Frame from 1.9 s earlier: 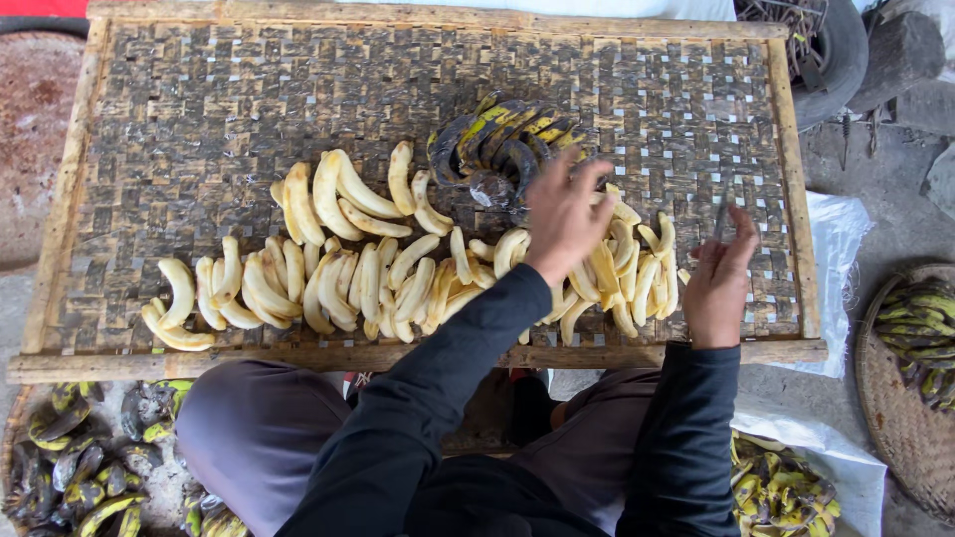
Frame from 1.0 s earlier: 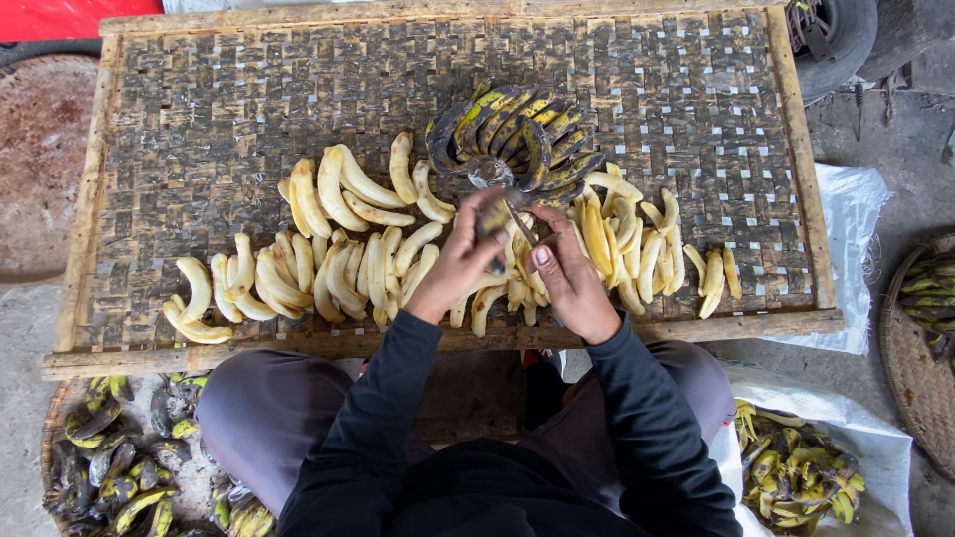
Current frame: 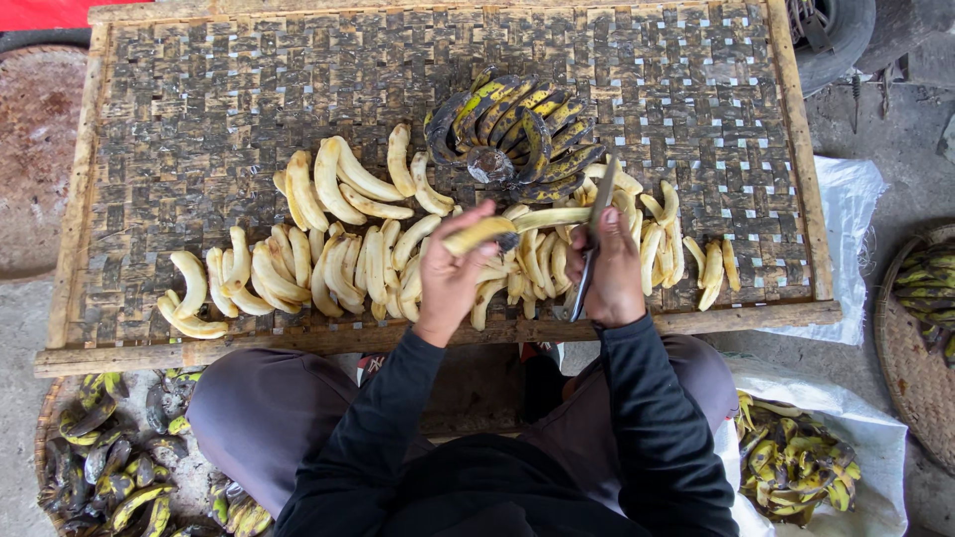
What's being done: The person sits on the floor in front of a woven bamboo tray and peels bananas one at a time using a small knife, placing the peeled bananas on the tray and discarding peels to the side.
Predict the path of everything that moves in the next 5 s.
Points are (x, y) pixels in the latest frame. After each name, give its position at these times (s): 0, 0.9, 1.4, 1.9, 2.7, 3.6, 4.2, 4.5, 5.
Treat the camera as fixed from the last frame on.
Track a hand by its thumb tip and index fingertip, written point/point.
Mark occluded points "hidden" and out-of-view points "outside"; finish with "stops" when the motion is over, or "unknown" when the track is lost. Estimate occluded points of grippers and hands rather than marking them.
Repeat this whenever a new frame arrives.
small knife: (598, 221) (565, 274) (652, 257) (781, 252) (630, 288) hidden hidden hidden (485, 385)
small banana: (477, 234) (518, 279) (538, 272) (537, 281) (546, 297) (478, 262) (485, 278) (481, 289) (449, 314)
banana peel: (552, 218) (568, 258) (578, 285) (679, 281) (599, 379) hidden hidden hidden hidden
left hand: (496, 245)/(480, 208) (497, 271)/(510, 253) (561, 285)/(538, 233) (533, 263)/(534, 245) (527, 263)/(552, 219) (449, 227)/(465, 199) (444, 231)/(458, 213) (431, 239)/(453, 217) (398, 266)/(421, 242)
right hand: (615, 211)/(594, 221) (545, 281)/(556, 272) (606, 267)/(608, 259) (726, 263)/(731, 257) (586, 322)/(585, 307) unknown

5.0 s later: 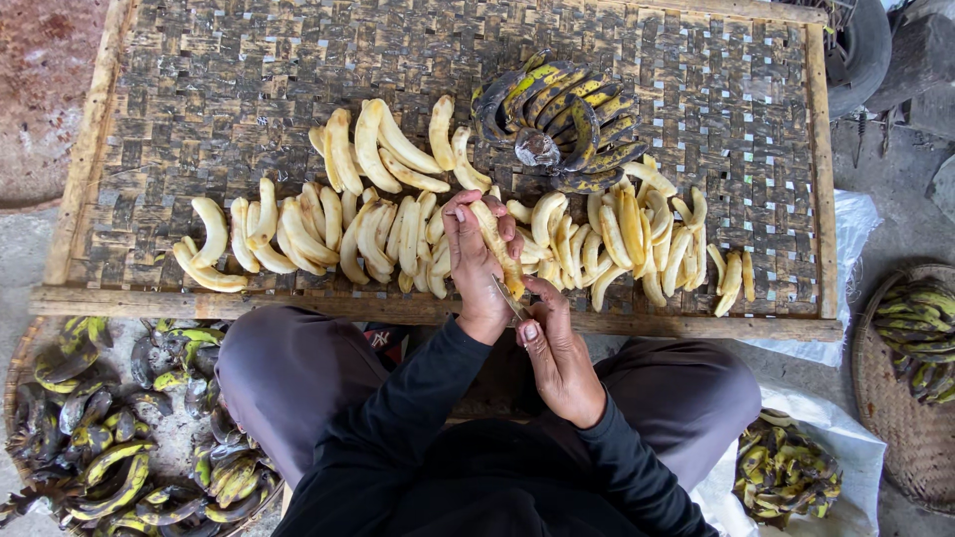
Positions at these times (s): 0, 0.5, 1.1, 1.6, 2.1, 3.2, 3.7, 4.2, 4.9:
small knife: (510, 303) (514, 281) (532, 235) (603, 226) hidden (553, 186) (555, 179) (571, 176) (545, 183)
small banana: (495, 246) (525, 264) (543, 276) (589, 244) (734, 214) (726, 238) stops
small banana: (585, 134) (585, 134) (585, 134) (585, 134) (593, 125) (505, 155) (506, 154) (537, 158) (541, 202)
left hand: (458, 212)/(474, 199) (499, 220)/(514, 216) (536, 231)/(553, 229) (552, 205)/(573, 188) (607, 170)/(598, 123) (523, 144)/(513, 150) (523, 141)/(513, 143) (537, 164)/(537, 154) (543, 219)/(544, 184)
right hand: (525, 325)/(531, 280) (538, 305)/(546, 266) (560, 265)/(565, 237) (597, 234)/(582, 217) (717, 218)/(744, 205) (559, 202)/(555, 193) (550, 178)/(554, 169) (586, 184)/(576, 152) (560, 205)/(573, 184)

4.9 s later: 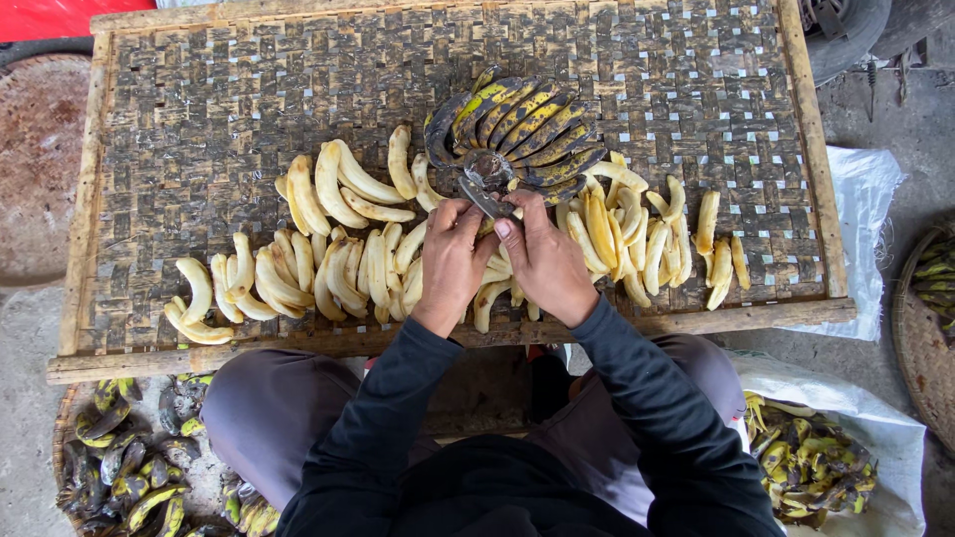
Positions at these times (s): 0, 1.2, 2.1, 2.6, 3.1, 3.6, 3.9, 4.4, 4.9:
small knife: (485, 201) (526, 234) (775, 336) (920, 396) (458, 320) (449, 305) (453, 288) (467, 261) (680, 169)
small banana: (485, 221) (476, 263) (471, 266) (474, 269) (429, 270) (450, 276) (467, 288) (488, 300) (600, 263)
left hand: (495, 235)/(487, 201) (464, 240)/(481, 229) (452, 226)/(478, 216) (446, 231)/(466, 220) (389, 238)/(404, 218) (417, 237)/(439, 228) (448, 239)/(465, 241) (480, 250)/(491, 252) (596, 217)/(591, 208)
right hand: (502, 222)/(514, 198) (497, 248)/(502, 240) (913, 407)/(929, 424) (909, 395)/(947, 402) (473, 339)/(474, 292) (476, 322)/(478, 282) (486, 308)/(486, 276) (502, 286)/(498, 256) (678, 193)/(681, 149)

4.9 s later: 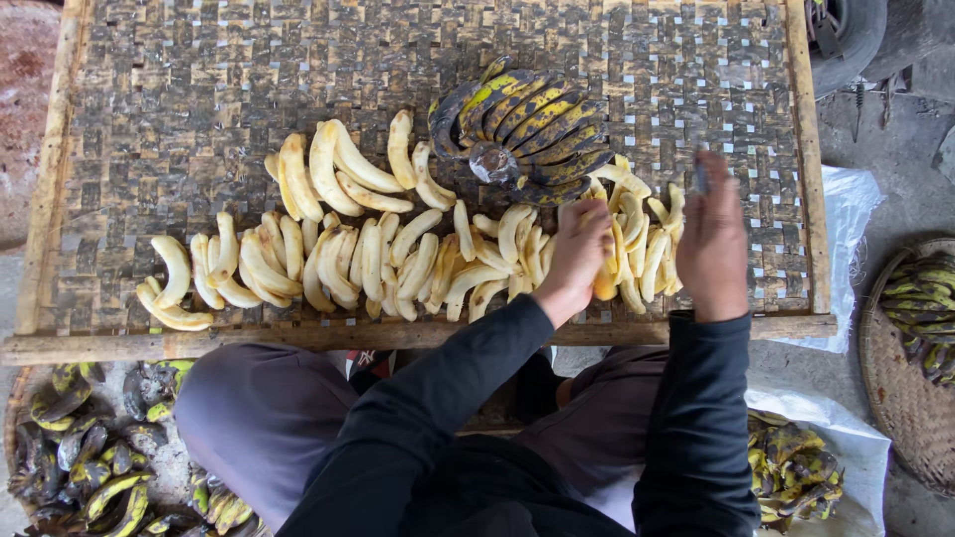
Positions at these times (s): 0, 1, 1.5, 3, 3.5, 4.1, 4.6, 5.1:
small knife: (700, 176) (704, 183) (544, 225) (619, 227) (507, 258) (561, 237) (659, 236) (909, 456)
small banana: (604, 265) (617, 216) stops
small banana: hidden (510, 164) (521, 239) (409, 210) (479, 249) (499, 264) (528, 269) (453, 250)
left hand: (603, 218)/(598, 208) (511, 155)/(512, 141) (524, 239)/(528, 229) (376, 213)/(374, 171) (456, 248)/(466, 211) (475, 230)/(499, 227) (521, 256)/(506, 206) (431, 213)/(451, 194)
right hand: (695, 200)/(703, 155) (705, 213)/(721, 179) (567, 255)/(561, 211) (626, 221)/(613, 220) (500, 271)/(516, 244) (529, 253)/(524, 243) (621, 256)/(616, 245) (884, 455)/(883, 470)

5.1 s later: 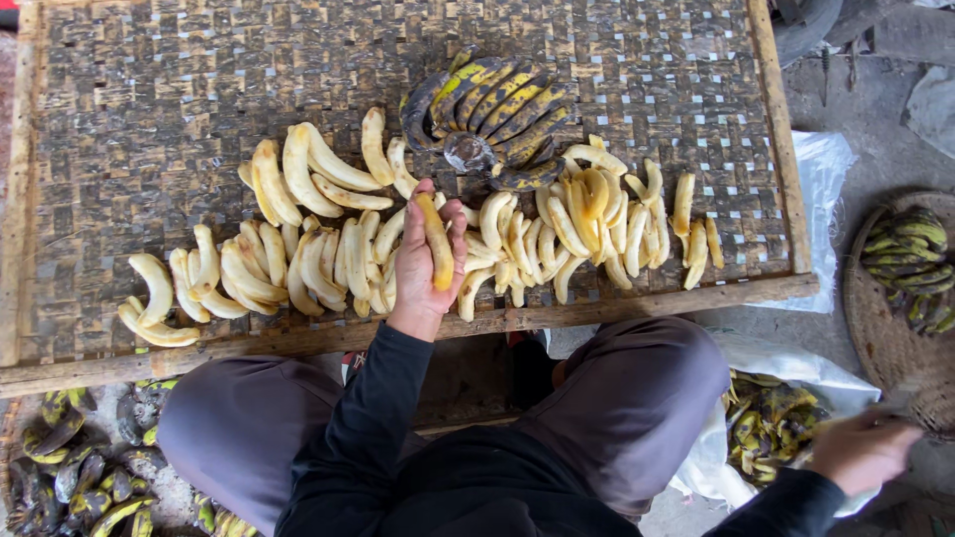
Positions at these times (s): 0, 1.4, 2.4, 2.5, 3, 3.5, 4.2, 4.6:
small knife: (895, 403) (804, 439) (468, 324) (463, 319) (461, 306) (474, 274) (616, 191) (696, 144)
small banana: (436, 240) (459, 256) (454, 269) (448, 269) (461, 272) (490, 289) (518, 264) (607, 172)
left hand: (410, 205)/(429, 185) (436, 216)/(451, 207) (415, 226)/(433, 213) (412, 230)/(431, 215) (427, 229)/(449, 219) (471, 237)/(490, 239) (500, 240)/(527, 230) (615, 183)/(609, 159)
right hand: (872, 404)/(872, 419) (778, 425)/(814, 461) (490, 342)/(491, 289) (481, 338)/(483, 288) (490, 328)/(491, 285) (508, 300)/(509, 260) (568, 250)/(551, 218) (690, 158)/(704, 122)

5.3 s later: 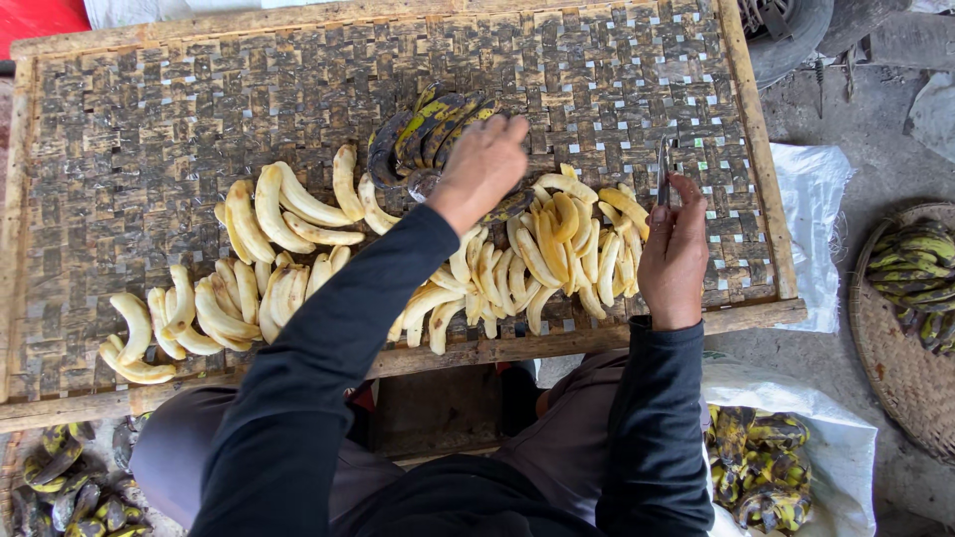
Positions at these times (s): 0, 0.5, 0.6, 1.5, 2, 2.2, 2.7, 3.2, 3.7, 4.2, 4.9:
small knife: (662, 176) (612, 179) (597, 185) (440, 284) (584, 223) (571, 221) (481, 258) (516, 245) (778, 272) (778, 440) hidden
small banana: hidden (471, 145) (462, 122) (448, 256) (461, 297) (464, 282) (457, 283) (459, 295) (457, 288) (432, 290) (464, 304)
banana peel: hidden hidden hidden hidden (532, 232) (559, 217) (512, 251) (475, 278) (676, 264) hidden hidden
left hand: (497, 165)/(496, 167) (483, 148)/(466, 140) (466, 119)/(461, 123) (416, 225)/(433, 229) (460, 265)/(482, 253) (448, 257)/(470, 236) (434, 264)/(458, 242) (433, 262)/(458, 251) (422, 267)/(436, 260) (392, 259)/(418, 247) (433, 268)/(451, 261)
right hand: (663, 206)/(674, 179) (620, 209)/(631, 183) (596, 215)/(603, 188) (455, 299)/(465, 257) (577, 232)/(573, 214) (560, 239)/(567, 213) (468, 274)/(478, 258) (484, 263)/(491, 251) (720, 275)/(726, 273) (782, 438)/(810, 460) (562, 389)/(569, 342)

